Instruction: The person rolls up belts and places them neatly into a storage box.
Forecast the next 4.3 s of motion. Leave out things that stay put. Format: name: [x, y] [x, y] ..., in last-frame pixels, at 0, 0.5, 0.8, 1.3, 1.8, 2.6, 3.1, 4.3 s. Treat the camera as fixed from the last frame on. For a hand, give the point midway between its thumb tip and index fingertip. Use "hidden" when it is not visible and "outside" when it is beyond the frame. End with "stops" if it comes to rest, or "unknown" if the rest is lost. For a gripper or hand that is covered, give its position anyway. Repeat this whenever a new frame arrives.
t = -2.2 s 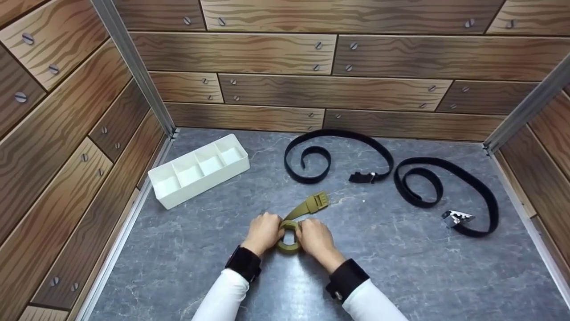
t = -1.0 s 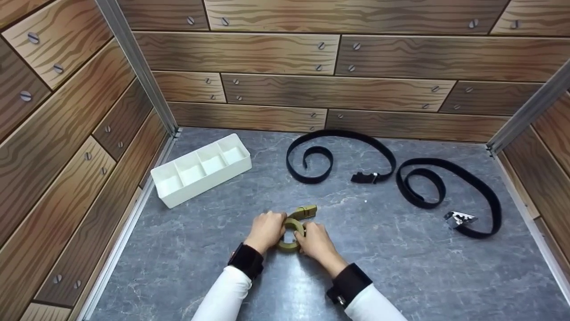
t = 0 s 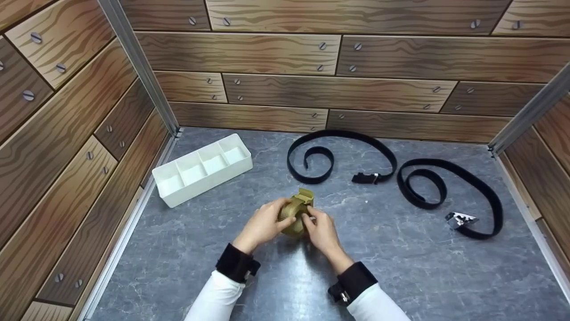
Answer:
olive canvas belt: [295, 212] [299, 209] [295, 207] [258, 196] [193, 178] [167, 168] [172, 174] [173, 174]
left hand: [303, 213] [304, 212] [299, 210] [262, 200] [200, 186] [177, 177] [184, 183] [183, 183]
right hand: [312, 212] [313, 211] [310, 211] [306, 218] [321, 228] [323, 233] stops

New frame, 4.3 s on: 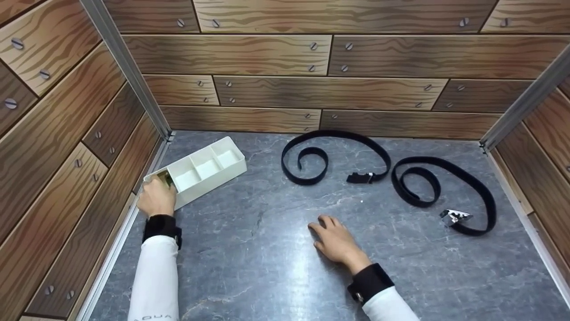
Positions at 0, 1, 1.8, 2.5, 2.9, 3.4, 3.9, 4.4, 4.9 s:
black belt with dark buckle: [310, 136] [310, 136] [302, 150] [285, 165] [277, 171] [270, 178] [273, 175] [275, 172] [280, 178]
left hand: [176, 188] [269, 233] [275, 224] [275, 242] [269, 242] [280, 233] [273, 236] [269, 236] [254, 230]
right hand: [319, 234] [316, 197] [297, 224] [296, 236] [301, 232] [292, 254] [352, 187] [375, 192] [392, 200]

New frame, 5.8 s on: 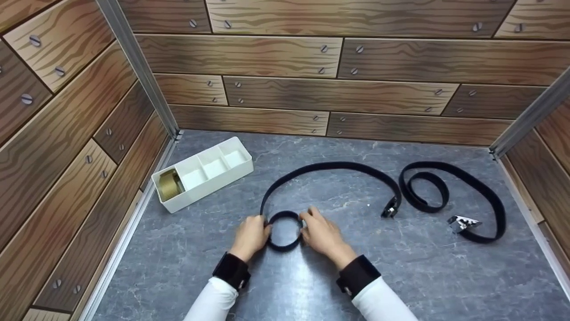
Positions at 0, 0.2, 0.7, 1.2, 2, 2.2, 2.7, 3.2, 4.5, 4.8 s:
right hand: [307, 227] [300, 230] [295, 230] [305, 229] [312, 242] [311, 242] [312, 241] [311, 244] [303, 245] [299, 250]

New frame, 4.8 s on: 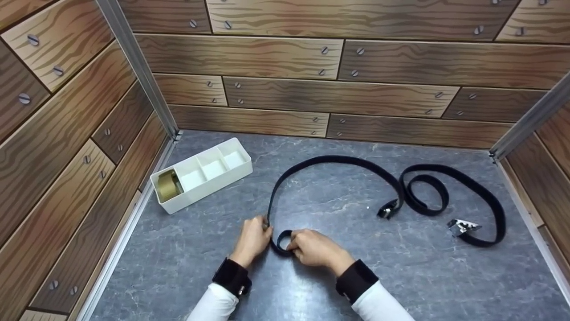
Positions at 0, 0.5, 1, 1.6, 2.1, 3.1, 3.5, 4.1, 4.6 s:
black belt with dark buckle: [284, 176] [294, 183] [295, 187] [295, 189] [295, 191] [295, 195] [295, 195] [296, 198] [297, 200]
left hand: [280, 228] [285, 237] [285, 238] [287, 237] [288, 237] [288, 237] [289, 236] stops
right hand: [298, 252] [295, 256] [301, 240] [303, 242] [303, 242] [304, 242] [308, 241] [305, 242] [304, 238]

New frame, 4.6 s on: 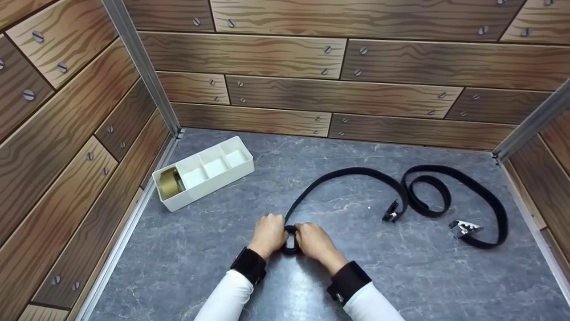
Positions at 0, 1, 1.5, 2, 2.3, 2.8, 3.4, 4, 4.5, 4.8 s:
black belt with dark buckle: [298, 200] [298, 202] [296, 205] [294, 207] [294, 207] [293, 210] [292, 214] [290, 217] stops

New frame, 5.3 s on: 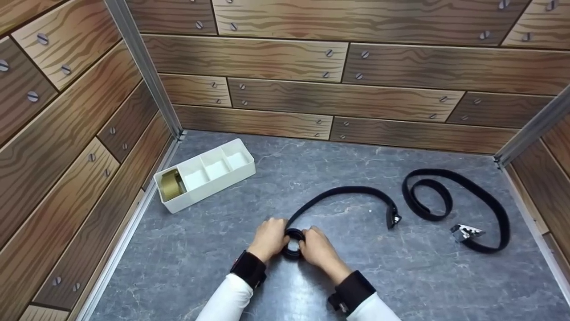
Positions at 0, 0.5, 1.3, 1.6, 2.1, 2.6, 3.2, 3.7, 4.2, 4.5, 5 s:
right hand: [308, 242] [307, 237] [306, 239] [308, 235] [308, 242] [311, 230] [375, 213] [374, 217] [316, 231] [305, 238] [305, 238]

